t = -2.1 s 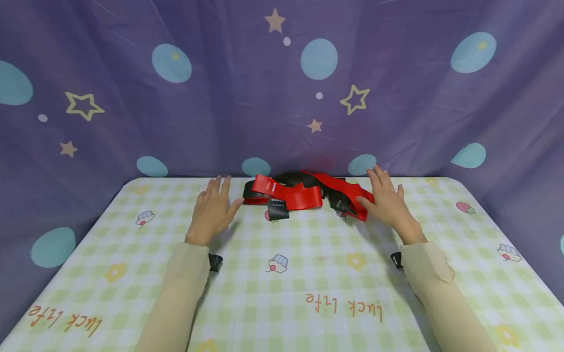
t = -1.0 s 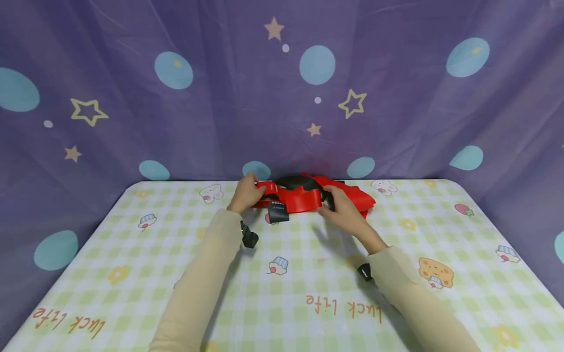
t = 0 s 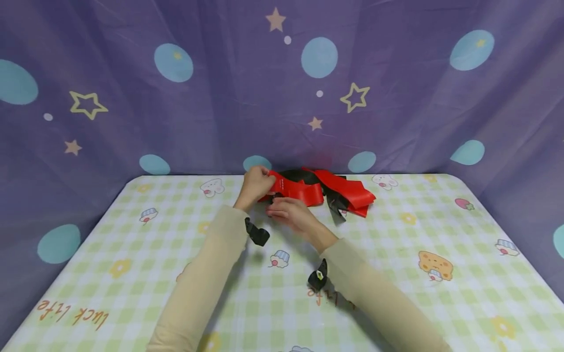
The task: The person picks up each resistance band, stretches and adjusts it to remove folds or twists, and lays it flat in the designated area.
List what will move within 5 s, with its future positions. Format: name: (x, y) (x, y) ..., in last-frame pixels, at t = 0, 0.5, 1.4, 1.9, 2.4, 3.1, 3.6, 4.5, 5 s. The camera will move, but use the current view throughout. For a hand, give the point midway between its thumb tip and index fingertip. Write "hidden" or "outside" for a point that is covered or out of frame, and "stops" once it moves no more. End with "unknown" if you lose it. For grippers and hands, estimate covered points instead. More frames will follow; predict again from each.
red resistance band: (300, 193) (302, 191) (298, 186) (298, 190) (298, 202) (293, 221) (273, 232) (248, 259) (250, 248)
left hand: (266, 177) (267, 185) (275, 220) (276, 237) (273, 253) (262, 273) (249, 295) (236, 334) (237, 316)
right hand: (267, 203) (282, 189) (293, 174) (293, 168) (297, 172) (300, 172) (282, 175) (248, 199) (251, 192)

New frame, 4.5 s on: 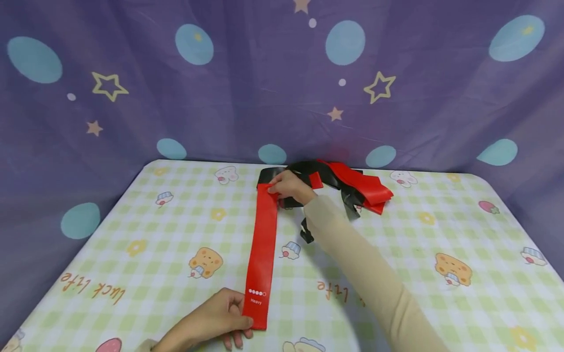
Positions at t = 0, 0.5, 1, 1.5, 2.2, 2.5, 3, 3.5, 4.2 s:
left hand: (247, 322) (248, 305) (244, 315) (240, 316) (236, 312) (236, 304) (245, 274) (263, 225) (278, 194)
right hand: (262, 189) (266, 183) (264, 189) (266, 189) (268, 184) (269, 180) (285, 181) (297, 187) (302, 193)

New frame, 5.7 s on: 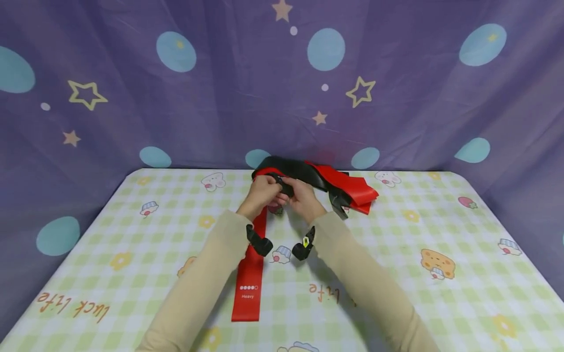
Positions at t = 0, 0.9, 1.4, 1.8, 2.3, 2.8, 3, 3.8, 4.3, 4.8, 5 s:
black resistance band: (286, 188) (287, 189) (288, 191) (289, 194) (287, 204) (288, 214) (287, 218) (289, 247) (285, 258) (281, 251) (280, 250)
left hand: (273, 189) (273, 202) (275, 212) (273, 224) (268, 245) (267, 266) (267, 272) (272, 305) (271, 323) (267, 315) (267, 313)
right hand: (277, 177) (287, 170) (288, 169) (292, 167) (293, 167) (292, 166) (291, 168) (283, 183) (274, 196) (273, 189) (272, 188)

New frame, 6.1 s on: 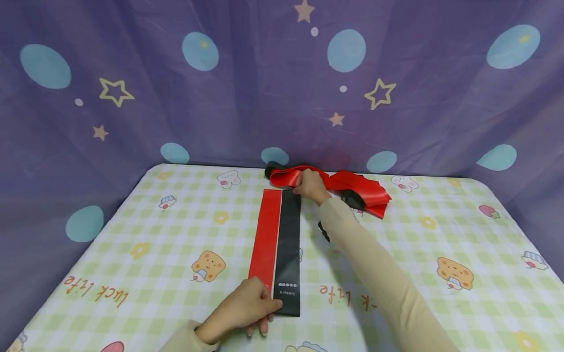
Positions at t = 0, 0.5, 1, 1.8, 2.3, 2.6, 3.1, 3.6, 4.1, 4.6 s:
red resistance band: (285, 178) (291, 179) (291, 179) (288, 176) (285, 171) (284, 169) (285, 169) (288, 166) (292, 165) (296, 170)
left hand: (270, 313) (271, 307) (266, 269) (275, 215) (274, 176) (276, 172) (278, 170) (273, 173) (283, 174) (283, 170)
right hand: (290, 191) (301, 181) (299, 178) (291, 171) (284, 163) (280, 165) (280, 167) (282, 161) (292, 161) (291, 178)

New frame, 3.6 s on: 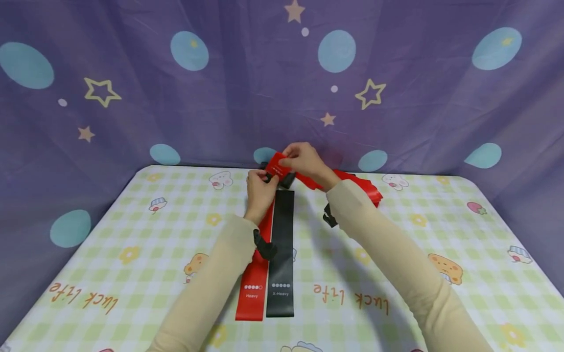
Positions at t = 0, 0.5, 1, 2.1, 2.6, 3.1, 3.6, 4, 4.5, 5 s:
red resistance band: (279, 166) (286, 165) (289, 170) (298, 181) (294, 187) (291, 203) (290, 219) (294, 232) (306, 243) (309, 245)
left hand: (266, 174) (276, 174) (275, 171) (287, 165) (284, 163) (280, 166) (277, 168) (284, 176) (294, 186) (295, 190)
right hand: (274, 161) (285, 161) (284, 178) (292, 202) (291, 220) (289, 245) (285, 271) (288, 288) (295, 297) (301, 297)

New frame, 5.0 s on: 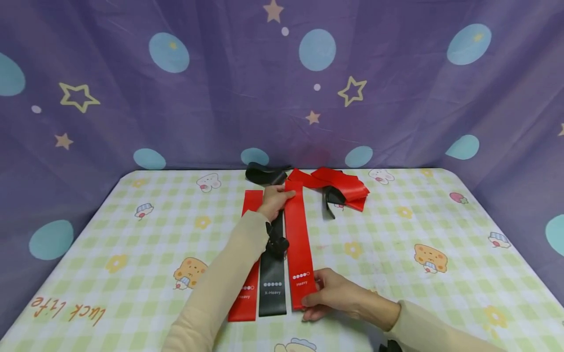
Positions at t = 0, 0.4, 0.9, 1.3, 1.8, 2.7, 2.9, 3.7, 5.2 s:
left hand: (284, 189) (283, 188) (284, 187) (283, 184) (280, 182) (300, 194) (302, 197) (308, 197) (306, 206)
right hand: (292, 296) (293, 297) (296, 298) (306, 299) (319, 275) (323, 214) (321, 209) (320, 203) (326, 177)

